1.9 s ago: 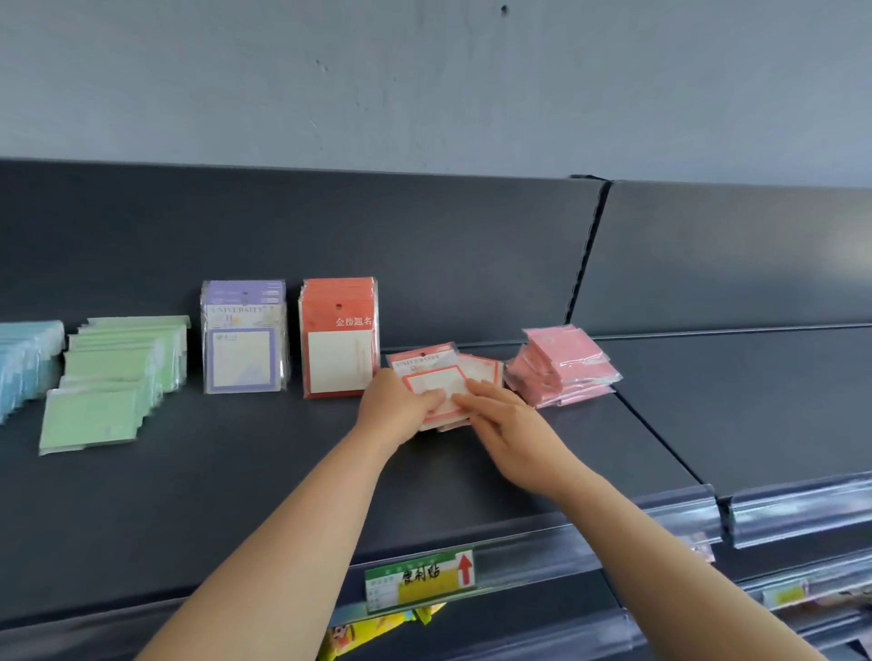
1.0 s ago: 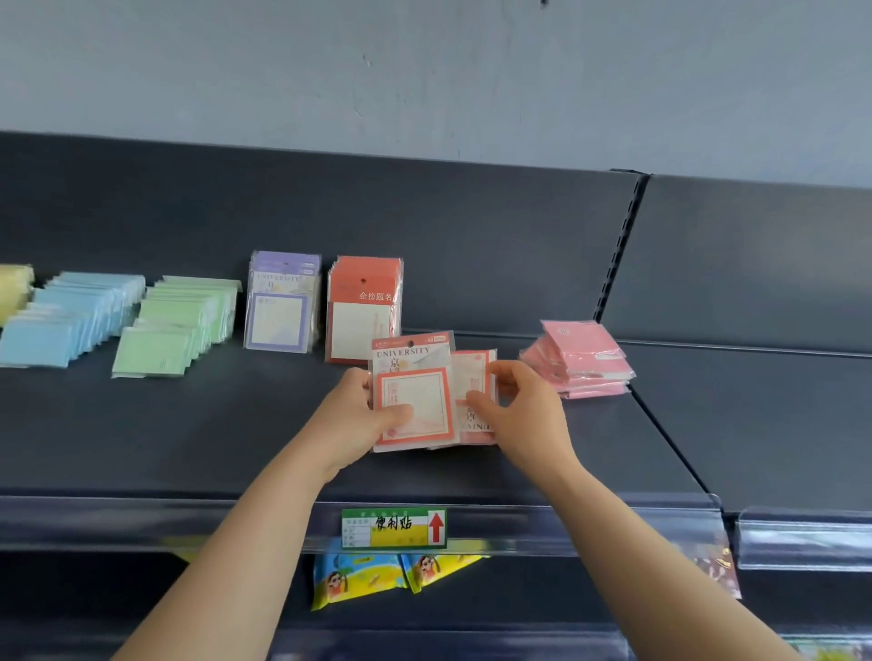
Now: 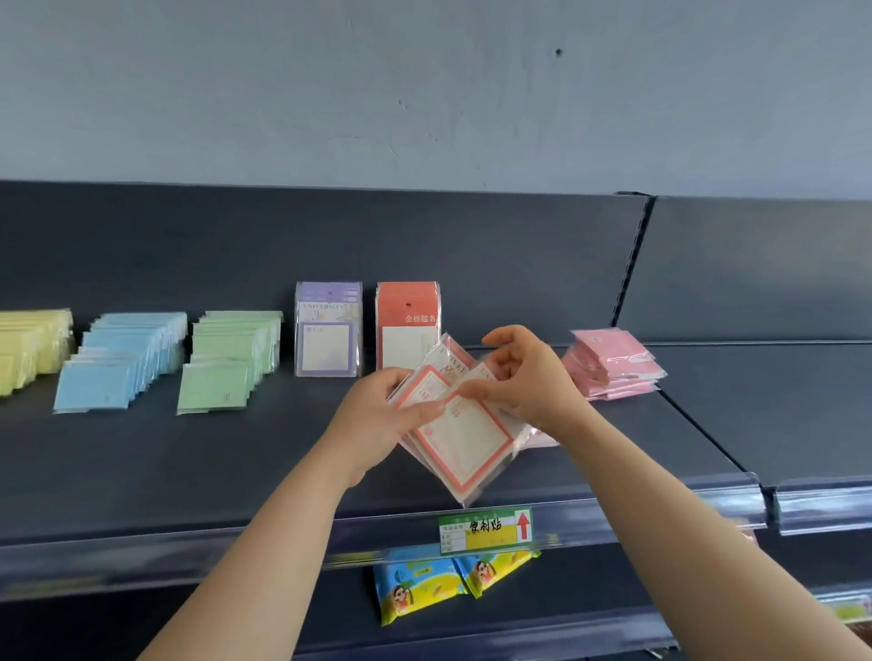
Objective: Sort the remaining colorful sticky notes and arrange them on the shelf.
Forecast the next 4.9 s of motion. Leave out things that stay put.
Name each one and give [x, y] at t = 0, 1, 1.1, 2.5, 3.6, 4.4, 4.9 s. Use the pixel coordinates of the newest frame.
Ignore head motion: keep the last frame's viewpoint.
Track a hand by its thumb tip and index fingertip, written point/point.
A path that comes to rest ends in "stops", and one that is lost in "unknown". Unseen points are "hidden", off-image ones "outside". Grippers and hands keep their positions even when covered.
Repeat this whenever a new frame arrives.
orange-bordered sticky note packs: [452, 420] [407, 406] [407, 406] [415, 412] [421, 408] [423, 410] [474, 378]
left hand: [446, 401]/[437, 382] [395, 402]/[391, 392] [396, 402]/[389, 391] [405, 400]/[394, 398] [418, 412]/[389, 397] [421, 410]/[395, 398] [471, 390]/[439, 348]
right hand: [459, 385]/[481, 342] [524, 414]/[545, 419] [545, 389]/[551, 396] [522, 404]/[529, 397] [495, 438]/[555, 404] [464, 424]/[506, 411] [476, 405]/[489, 367]

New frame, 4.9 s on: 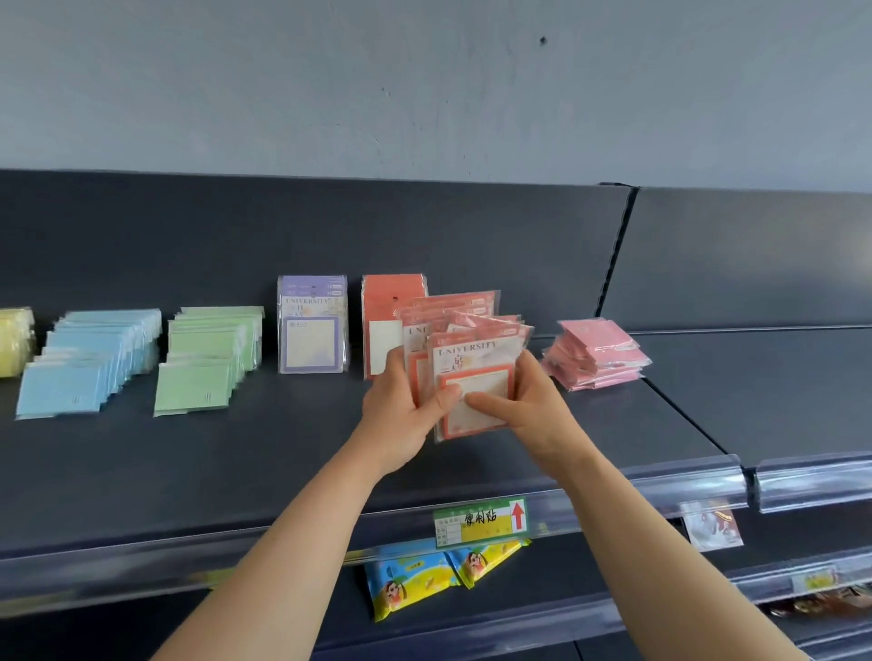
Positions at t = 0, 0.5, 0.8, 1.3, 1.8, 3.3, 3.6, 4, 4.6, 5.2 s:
orange-bordered sticky note packs: [466, 371] [478, 383] [483, 377] [485, 323] [477, 321] [489, 315] stops
wide pink sticky note packs: [597, 354] [597, 354] [597, 354] [597, 354] [597, 354] [597, 354] [597, 354] [603, 339] [625, 331] [538, 341]
small pink sticky note packs: hidden hidden hidden hidden hidden hidden [596, 332] [570, 337] [565, 402] [560, 410]
left hand: [464, 382]/[430, 341] [467, 410]/[447, 359] [470, 402]/[454, 361] [472, 339]/[458, 323] [463, 335]/[451, 315] [512, 366]/[496, 338] [578, 343]/[557, 336] [560, 347]/[566, 341] [540, 383]/[530, 394] [522, 331]/[519, 328]
right hand: [469, 398]/[480, 359] [488, 413]/[488, 365] [496, 409]/[496, 364] [506, 349]/[501, 321] [492, 338]/[490, 317] [585, 353]/[580, 332] [632, 343]/[619, 324] [621, 352]/[614, 331] [645, 349]/[636, 353] [623, 331]/[610, 313]

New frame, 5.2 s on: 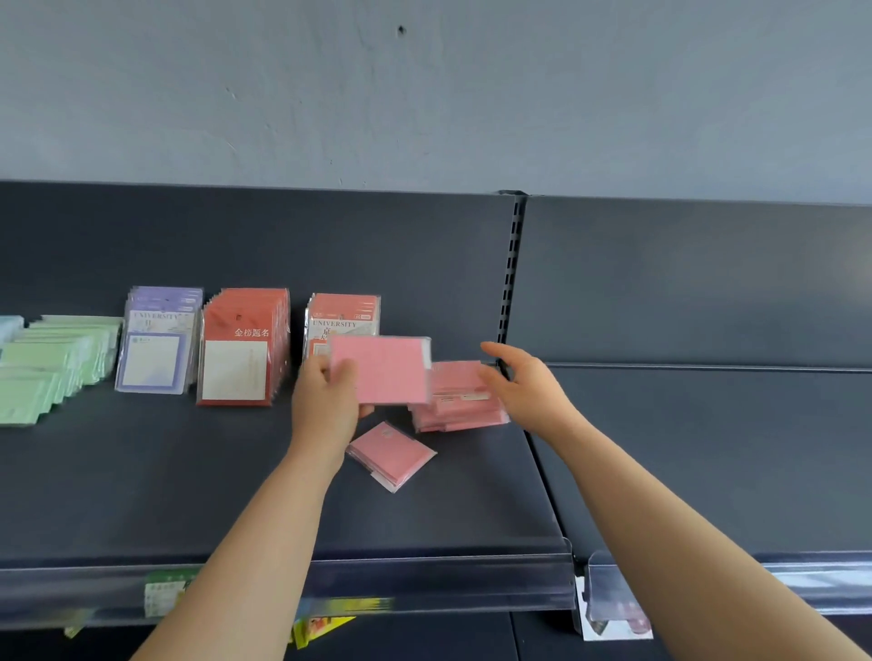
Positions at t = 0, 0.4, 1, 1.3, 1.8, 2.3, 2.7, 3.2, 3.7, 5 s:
wide pink sticky note packs: [381, 371] [347, 377] [366, 390] [379, 391] [377, 383] [363, 354] [428, 350] [368, 353] [422, 340] [389, 372]
square pink sticky note packs: [459, 384] [455, 426] [447, 484] stops
left hand: [345, 360]/[349, 356] [316, 382]/[319, 375] [332, 393]/[334, 382] [346, 393]/[347, 381] [345, 383]/[345, 376] [335, 362]/[332, 348] [408, 338]/[397, 333] [348, 352]/[345, 336] [406, 327]/[391, 328] [372, 373]/[362, 363]
right hand: [481, 365]/[481, 342] [453, 443]/[457, 395] [473, 405]/[488, 383] [489, 400]/[498, 402] [467, 391]/[471, 385] [517, 355]/[512, 347] [467, 340]/[464, 345] [484, 385]/[506, 384] [462, 336]/[461, 340] [481, 392]/[491, 389]

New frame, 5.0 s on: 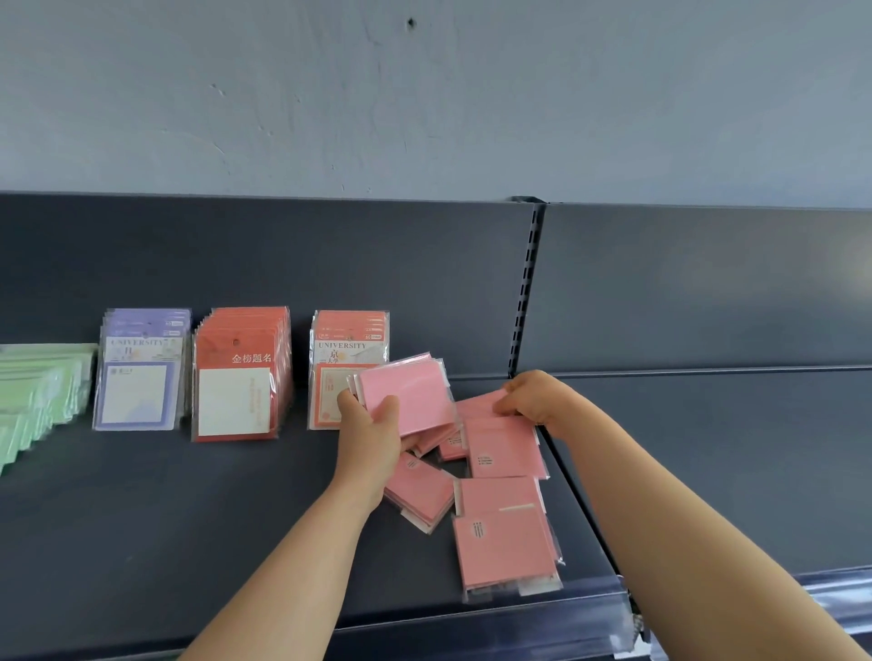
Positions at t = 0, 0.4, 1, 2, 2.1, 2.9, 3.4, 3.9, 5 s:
wide pink sticky note packs: [406, 395] [407, 385] [470, 382] [470, 372] [469, 371] [464, 371] [463, 378] stops
left hand: [388, 398]/[376, 386] [390, 384]/[378, 370] [448, 367]/[437, 360] [443, 372]/[430, 361] [443, 381]/[427, 368] [437, 377]/[419, 377] [452, 428]/[430, 399] [433, 425]/[419, 401] [345, 414]/[313, 374]
right hand: [500, 410]/[508, 404] [532, 346]/[535, 340] [489, 380]/[489, 358] [491, 378]/[489, 356] [493, 382]/[489, 362] [489, 374]/[493, 376] [490, 396]/[512, 390] [501, 432]/[507, 396] [382, 405]/[395, 372]

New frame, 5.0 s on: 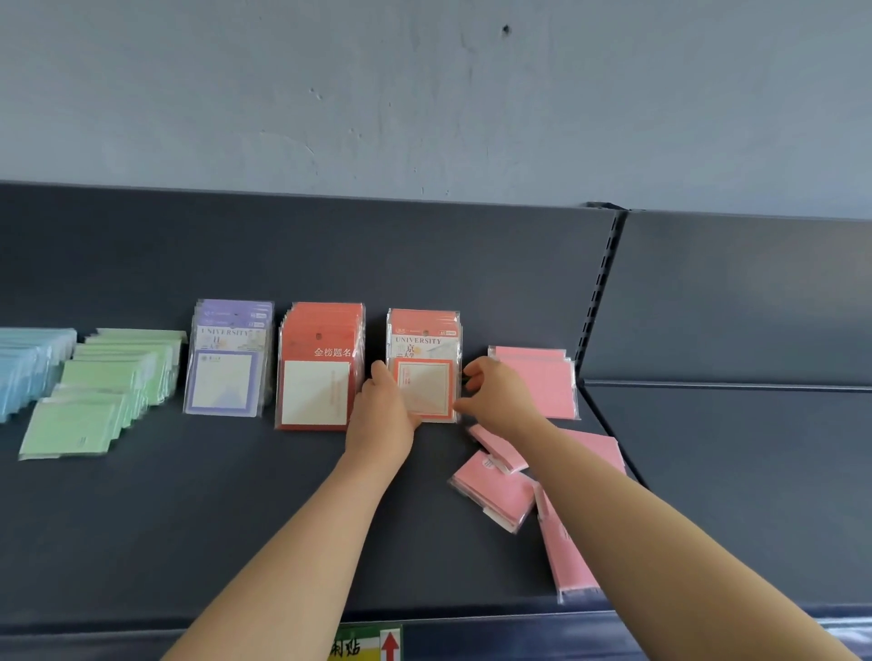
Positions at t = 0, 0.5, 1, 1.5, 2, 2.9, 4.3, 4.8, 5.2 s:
wide pink sticky note packs: [535, 382] [535, 382] [535, 382] [535, 382] [535, 382] [535, 382] [535, 382] [542, 364] [532, 356]
square pink sticky note packs: [565, 548] [565, 548] [565, 548] [565, 548] [587, 503] [602, 430] [561, 408] [553, 388] [545, 376]
small pink sticky note packs: [493, 489] [493, 489] [493, 489] [493, 489] [501, 488] [513, 487] [498, 508] stops
left hand: [416, 411]/[386, 370] [432, 414]/[393, 364] [469, 410]/[447, 369] [589, 489]/[543, 441] [571, 518]/[571, 454] [511, 457]/[515, 432] [552, 413]/[533, 390] [540, 412]/[502, 349] [528, 380]/[494, 358]
right hand: [455, 404]/[465, 372] [461, 401]/[478, 357] [540, 410]/[548, 370] [599, 477]/[610, 450] [641, 442]/[620, 416] [632, 423]/[622, 408] [559, 417]/[560, 391] [553, 415]/[561, 361] [555, 389]/[550, 367]

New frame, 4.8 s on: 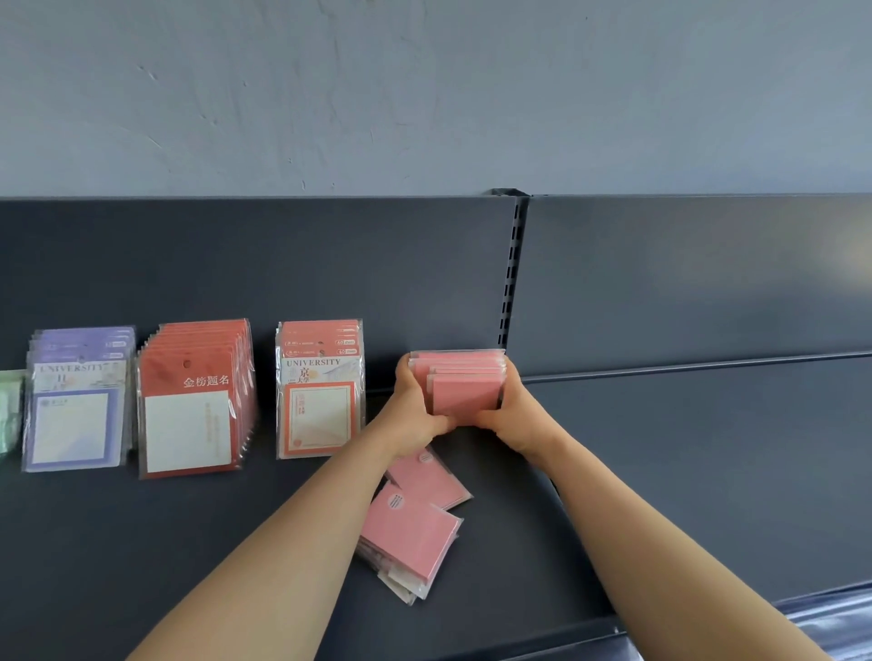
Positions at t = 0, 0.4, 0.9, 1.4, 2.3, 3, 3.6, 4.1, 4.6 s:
small pink sticky note packs: [407, 538] [407, 538] [407, 538] [407, 538] [417, 534] [384, 509] [432, 470] [462, 432] [462, 408]
left hand: [456, 421]/[414, 355] [443, 387]/[409, 364] [446, 395]/[398, 369] [448, 398]/[395, 363] [425, 551]/[386, 523] [363, 525]/[361, 489] [415, 487]/[396, 434] [442, 444]/[423, 429] [442, 414]/[424, 402]
right hand: [470, 422]/[478, 362] [473, 393]/[468, 370] [470, 404]/[473, 385] [463, 406]/[480, 395] [419, 492]/[468, 480] [447, 457]/[449, 431] [443, 503]/[453, 459] [482, 450]/[487, 416] [474, 430]/[487, 396]

